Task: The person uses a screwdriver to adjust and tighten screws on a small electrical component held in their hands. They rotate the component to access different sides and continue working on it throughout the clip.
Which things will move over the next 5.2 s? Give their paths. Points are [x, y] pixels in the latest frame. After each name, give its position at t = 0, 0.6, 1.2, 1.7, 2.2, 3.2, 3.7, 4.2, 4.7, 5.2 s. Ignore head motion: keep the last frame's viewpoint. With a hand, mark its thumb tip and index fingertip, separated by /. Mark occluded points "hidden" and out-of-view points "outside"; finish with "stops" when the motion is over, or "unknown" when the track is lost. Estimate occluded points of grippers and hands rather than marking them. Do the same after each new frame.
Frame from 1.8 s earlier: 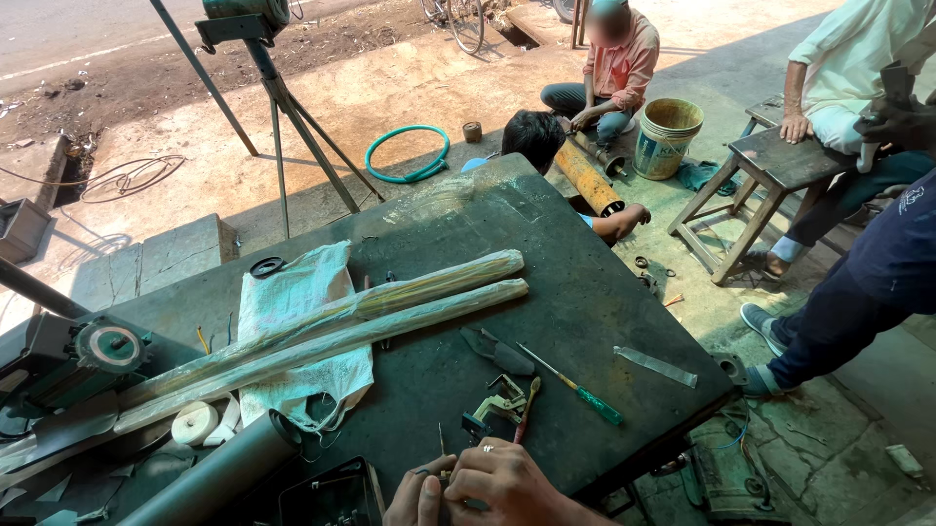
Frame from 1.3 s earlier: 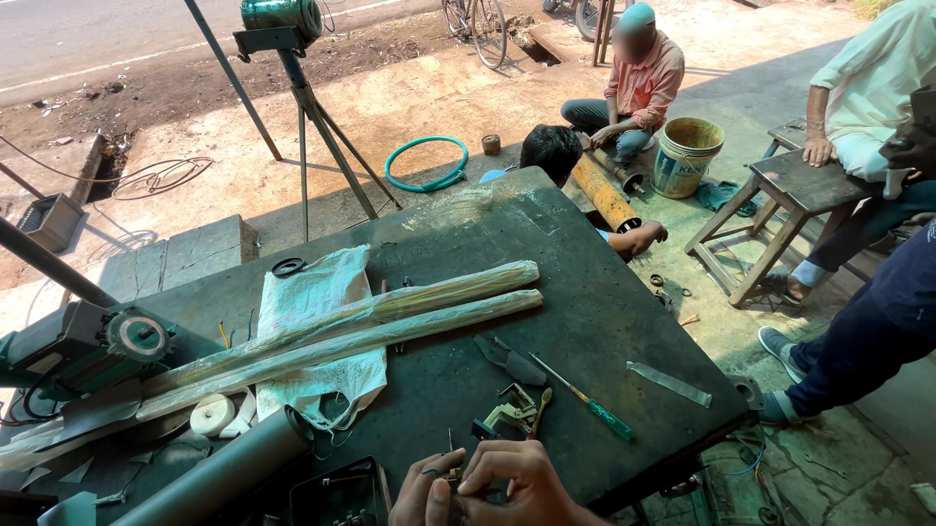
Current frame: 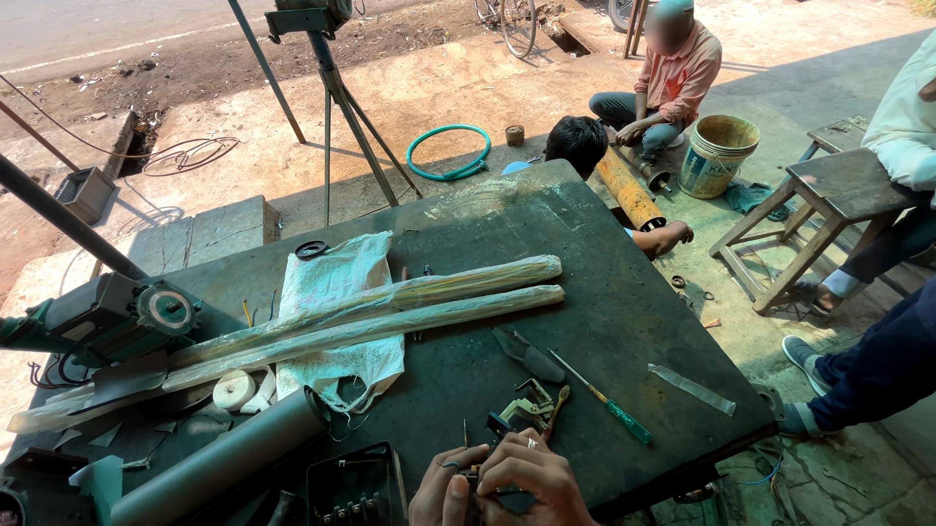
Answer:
black electrical contactor block: [471, 481] [475, 481] [474, 484] [470, 480] [450, 459] [432, 391] [437, 384] [451, 391] [442, 398] [436, 399]
left hand: [452, 471]/[476, 452] [457, 471]/[475, 458] [451, 471]/[478, 459] [456, 470]/[468, 454] [430, 430]/[450, 421] [459, 387]/[433, 354] [461, 386]/[440, 356] [474, 398]/[448, 364] [465, 406]/[438, 367] [464, 412]/[435, 374]
right hand: [479, 495]/[491, 493] [475, 492]/[487, 494] [482, 485]/[489, 491] [464, 496]/[480, 502] [556, 438]/[566, 440] [641, 443]/[646, 444] [621, 450]/[627, 448] [625, 450]/[624, 432] [702, 417]/[699, 406] [649, 411]/[654, 407]

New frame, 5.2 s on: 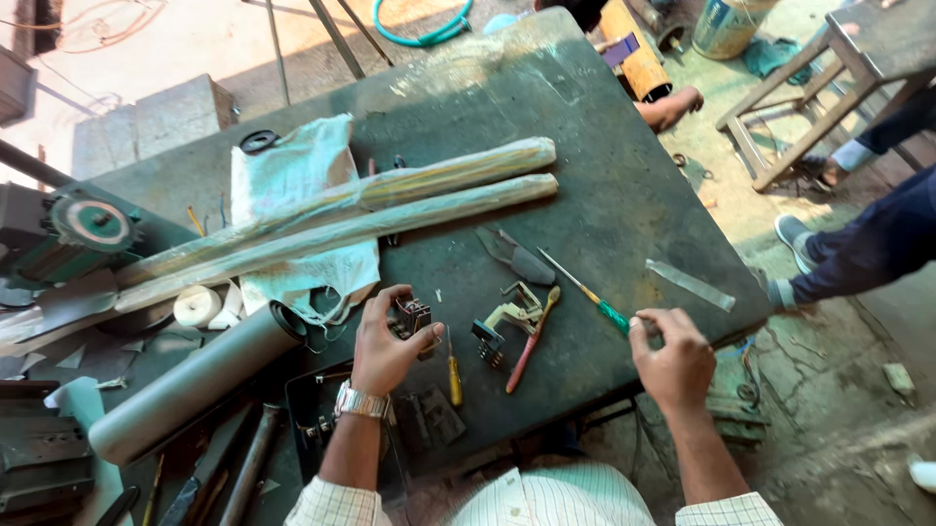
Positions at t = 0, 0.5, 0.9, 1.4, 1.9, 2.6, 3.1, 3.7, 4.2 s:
black electrical contactor block: [412, 321] [400, 347] [403, 355] [403, 354] [382, 365] [338, 386] stops
metal bracket with black contact carrier: [506, 321] [506, 321] [514, 319] [585, 259] stops
black plastic cover: [442, 416] [442, 416] [442, 416] [442, 416] [442, 416] [442, 416] [442, 416] [424, 416] [501, 301]
tiny metal contact strip: hidden hidden [484, 351] [484, 351] [489, 350] [440, 279] [423, 287] stops
left hand: [442, 334]/[410, 295] [419, 352]/[392, 312] [422, 356]/[395, 317] [421, 357]/[394, 320] [390, 359]/[370, 328] [353, 386]/[328, 354] [349, 383]/[321, 352] [337, 387]/[314, 354] [337, 384]/[317, 351]
right hand: [637, 323]/[643, 317] [575, 307]/[601, 285] [520, 310]/[526, 290] [600, 267]/[622, 262] [487, 351]/[492, 349] [440, 290]/[446, 282] [429, 406]/[403, 352] [415, 448]/[393, 380] [486, 332]/[487, 268]

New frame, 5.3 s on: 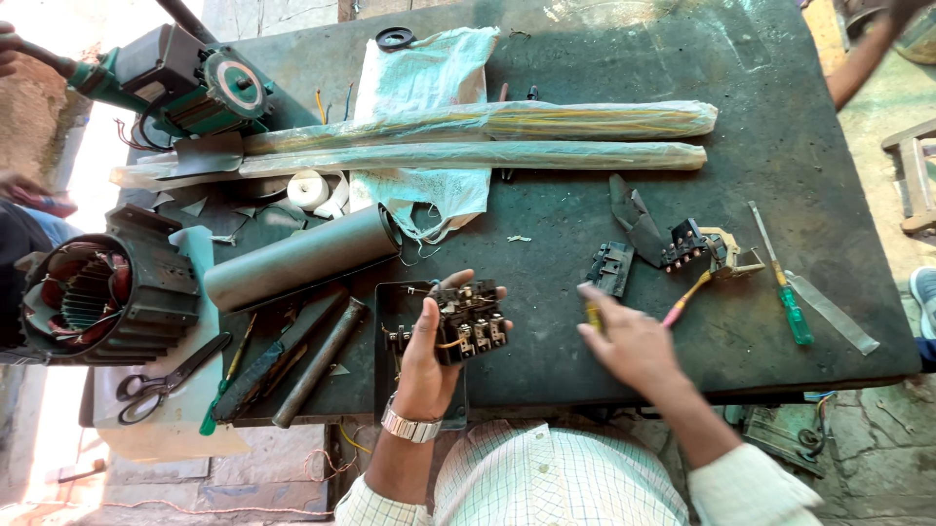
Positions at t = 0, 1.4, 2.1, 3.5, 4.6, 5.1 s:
black electrical contactor block: [468, 320] [517, 318] [510, 325] [498, 315] [489, 307] [502, 305]
small yellow screwdriver: [592, 311] [613, 310] stops
pink and yellow toothbrush: [683, 301] [696, 327] [569, 339] [590, 360] [570, 363] [540, 352]
left hand: [425, 298]/[471, 275] [464, 286]/[526, 269] [450, 308]/[505, 278] [445, 303]/[492, 268] [433, 293]/[484, 264] [448, 289]/[496, 265]
right hand: [578, 325]/[584, 282] [685, 312]/[709, 285] [580, 375]/[572, 339] [595, 385]/[584, 351] [581, 384]/[568, 347] [551, 377]/[542, 342]

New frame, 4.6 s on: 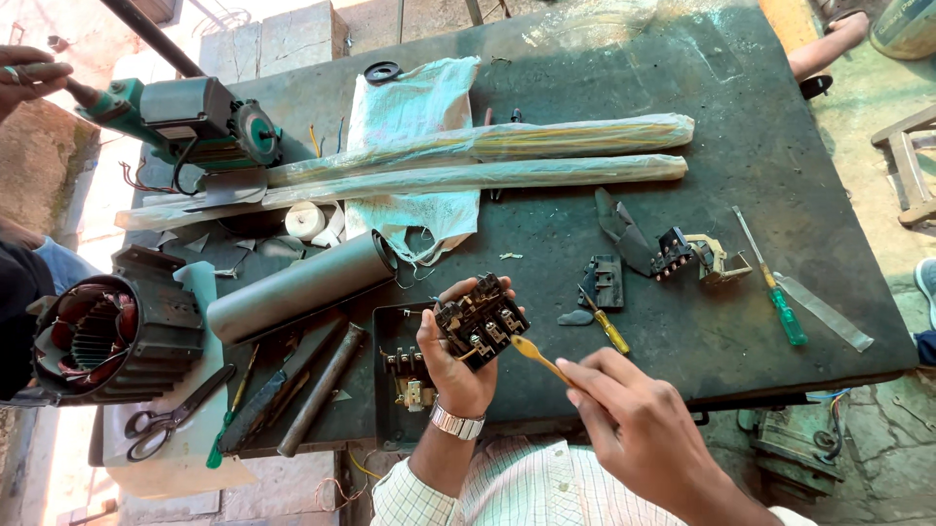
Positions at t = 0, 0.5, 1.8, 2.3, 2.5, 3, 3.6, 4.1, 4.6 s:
black electrical contactor block: [480, 321] [492, 319] [487, 347] [476, 346] [470, 347] [482, 354] [473, 362] [475, 358] [482, 367]
small yellow screwdriver: [604, 321] [604, 321] [604, 321] [604, 321] [604, 321] [604, 321] [594, 306] [634, 334] [582, 392]
pink and yellow toothbrush: [554, 370] [525, 360] [575, 323] [549, 360] [561, 365] [572, 346] [544, 345] stops
left hand: [425, 311]/[473, 281] [439, 306]/[484, 281] [431, 335]/[472, 301] [428, 326]/[470, 298] [412, 327]/[459, 296] [427, 337]/[473, 308] [403, 340]/[461, 308] [408, 348]/[463, 308] [421, 381]/[467, 323]
right hand: [570, 391]/[556, 356] [542, 386]/[531, 352] [599, 360]/[584, 320] [580, 390]/[563, 355] [592, 397]/[576, 364] [593, 374]/[583, 348] [571, 340]/[578, 326] [651, 356]/[654, 339] [605, 418]/[615, 389]

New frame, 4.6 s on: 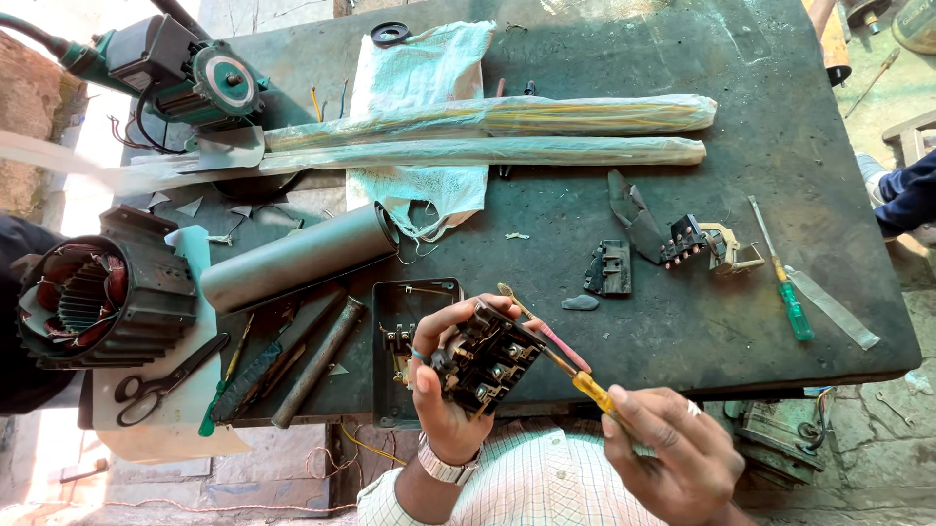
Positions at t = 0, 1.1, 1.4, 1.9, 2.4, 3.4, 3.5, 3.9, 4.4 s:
black electrical contactor block: [486, 358] [481, 358] [483, 359] [488, 367] [490, 369] [442, 369] [436, 369] [467, 376] [614, 393]
small yellow screwdriver: [588, 386] [580, 373] [581, 384] [588, 395] [588, 388] [528, 385] [519, 389] [567, 424] [690, 417]
left hand: [421, 371]/[470, 310] [410, 358]/[466, 305] [415, 367]/[469, 309] [429, 394]/[480, 325] [438, 401]/[485, 330] [390, 402]/[447, 333] [381, 390]/[443, 329] [404, 377]/[467, 329] [578, 395]/[601, 339]
right hand: [609, 411]/[622, 383] [623, 399]/[603, 373] [604, 421]/[617, 394] [604, 431]/[615, 411] [594, 433]/[605, 408] [543, 406]/[543, 369] [532, 414]/[538, 377] [569, 445]/[579, 419] [658, 436]/[658, 396]

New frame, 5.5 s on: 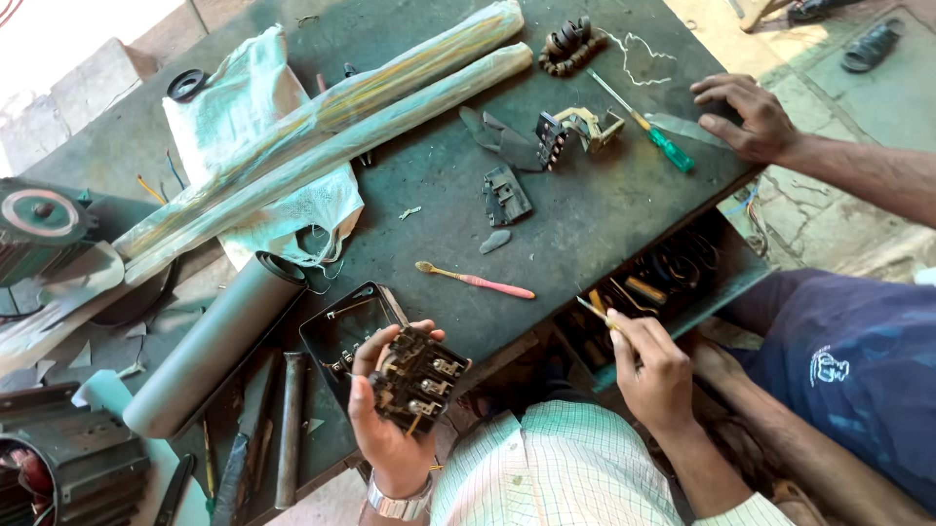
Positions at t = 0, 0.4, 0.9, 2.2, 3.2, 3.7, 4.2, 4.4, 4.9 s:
black electrical contactor block: [418, 380] [419, 396] [420, 419] [407, 416] [446, 386] [481, 397] [467, 419] [461, 430] [442, 430]
small yellow screwdriver: [607, 319] [576, 374] [528, 469] [542, 363] [580, 362] [618, 432] [550, 498] [538, 497] [507, 510]
left hand: [354, 380]/[391, 331] [349, 378]/[413, 336] [341, 412]/[405, 355] [328, 408]/[389, 359] [377, 367]/[431, 328] [418, 373]/[464, 333] [400, 410]/[447, 357] [401, 435]/[446, 371] [381, 424]/[423, 366]
right hand: [615, 334]/[612, 313] [579, 381]/[576, 360] [524, 485]/[528, 466] [542, 374]/[540, 348] [568, 368]/[570, 346] [625, 442]/[615, 414] [542, 507]/[541, 481] [530, 501]/[524, 485] outside

